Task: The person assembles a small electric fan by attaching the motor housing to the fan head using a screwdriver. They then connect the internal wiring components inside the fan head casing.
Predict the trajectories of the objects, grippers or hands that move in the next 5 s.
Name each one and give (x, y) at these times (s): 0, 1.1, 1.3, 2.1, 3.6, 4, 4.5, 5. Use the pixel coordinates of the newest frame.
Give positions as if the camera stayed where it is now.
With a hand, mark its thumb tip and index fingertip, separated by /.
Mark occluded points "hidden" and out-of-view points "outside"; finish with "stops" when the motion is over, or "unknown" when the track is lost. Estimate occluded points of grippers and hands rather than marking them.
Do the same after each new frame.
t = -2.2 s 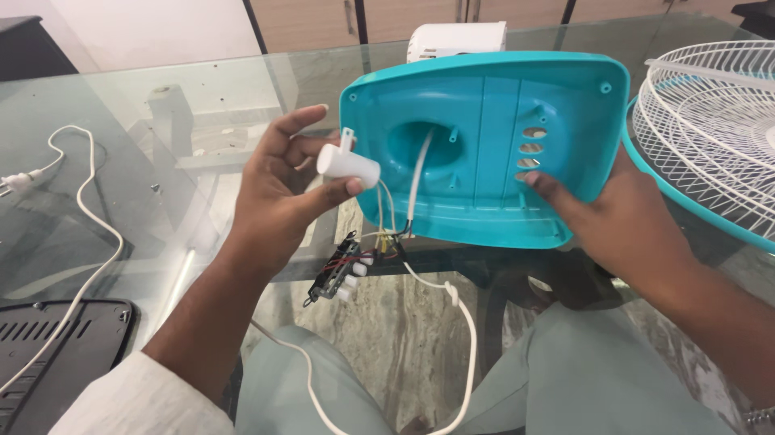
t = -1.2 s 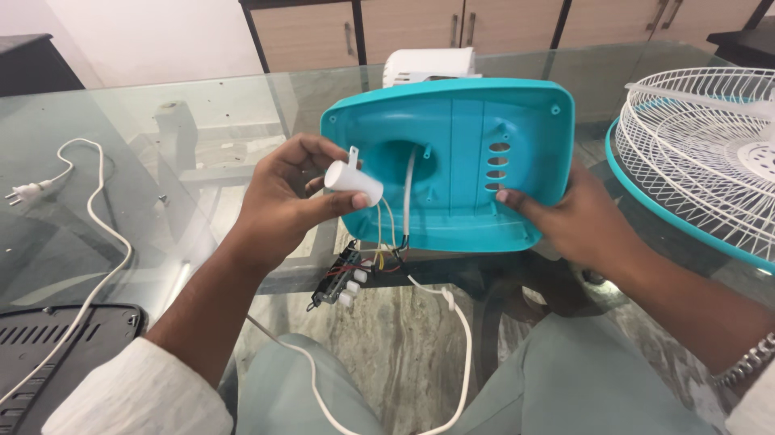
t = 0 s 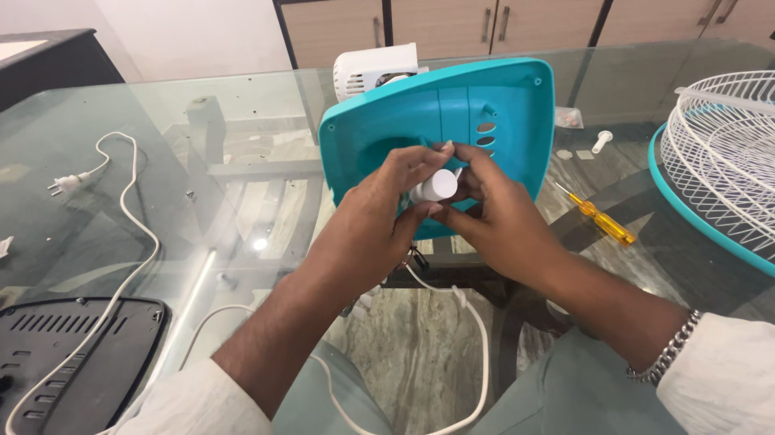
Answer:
white cylindrical capacitor: (436, 186) (421, 176) (410, 173) (396, 167) (401, 189) (408, 194) (464, 177) (470, 170)
black switch block with white buttons: (359, 293) (359, 293) (359, 293) (359, 293) (359, 293) (359, 293) (359, 293) (386, 282)
left hand: (431, 206)/(432, 159) (411, 201)/(406, 170) (400, 195)/(396, 160) (386, 188)/(393, 165) (414, 203)/(391, 184) (415, 215)/(398, 180) (364, 190)/(371, 175) (402, 285)/(396, 242)
right hand: (431, 212)/(437, 153) (445, 195)/(440, 172) (446, 194)/(441, 175) (441, 201)/(444, 176) (443, 202)/(433, 189) (431, 211)/(433, 174) (472, 179)/(463, 166) (485, 169)/(473, 149)

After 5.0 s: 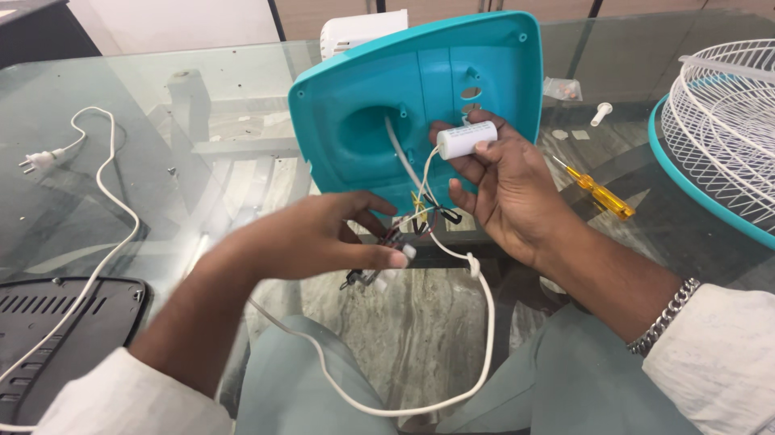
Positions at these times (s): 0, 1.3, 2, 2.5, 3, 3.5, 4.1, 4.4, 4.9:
white cylindrical capacitor: (466, 140) (414, 204) (436, 218) (456, 230) (412, 251) (431, 248) stops
black switch block with white buttons: (378, 257) (288, 247) (372, 203) (358, 183) (327, 163) (395, 177) (443, 141) (458, 131) (439, 130)
left hand: (395, 261)/(388, 217) (308, 233)/(329, 215) (360, 193)/(370, 155) (341, 240)/(361, 135) (319, 229)/(330, 90) (405, 260)/(401, 108) (413, 162)/(397, 100) (410, 138)/(410, 103) (413, 113)/(394, 106)
right hand: (482, 140)/(470, 118) (407, 228)/(419, 198) (398, 227)/(404, 185) (409, 191)/(427, 174) (400, 218)/(413, 211) (393, 199)/(398, 178) (437, 176)/(435, 139) (448, 157)/(445, 127) (467, 160)/(479, 138)

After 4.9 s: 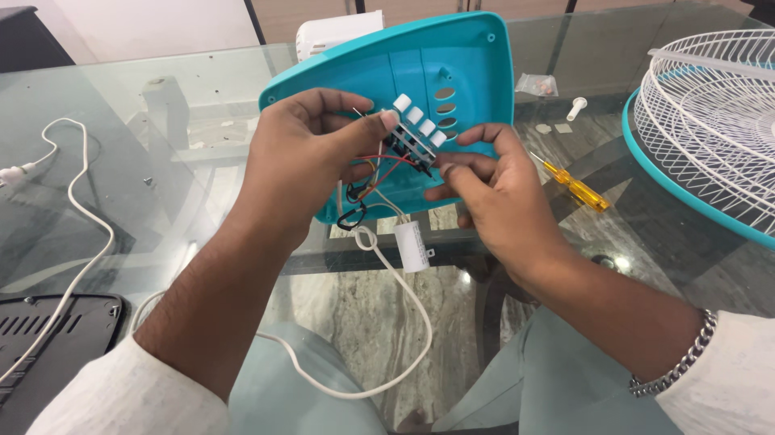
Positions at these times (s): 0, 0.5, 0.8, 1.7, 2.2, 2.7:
white cylindrical capacitor: (412, 245) (412, 245) (412, 245) (412, 245) (398, 211) (410, 187)
black switch block with white buttons: (409, 134) (436, 132) (468, 106) (456, 124) (467, 122) (455, 119)
white power cord with plug: (364, 238) (364, 238) (364, 238) (319, 153) (408, 235) (408, 235)
left hand: (388, 117)/(371, 111) (399, 107)/(388, 94) (386, 198)/(385, 118) (352, 110)/(344, 89) (408, 215)/(368, 182) (400, 192)/(395, 175)
right hand: (445, 162)/(457, 139) (439, 167)/(431, 159) (482, 133)/(470, 123) (475, 146)/(471, 139) (498, 132)/(484, 138) (477, 142)/(464, 143)

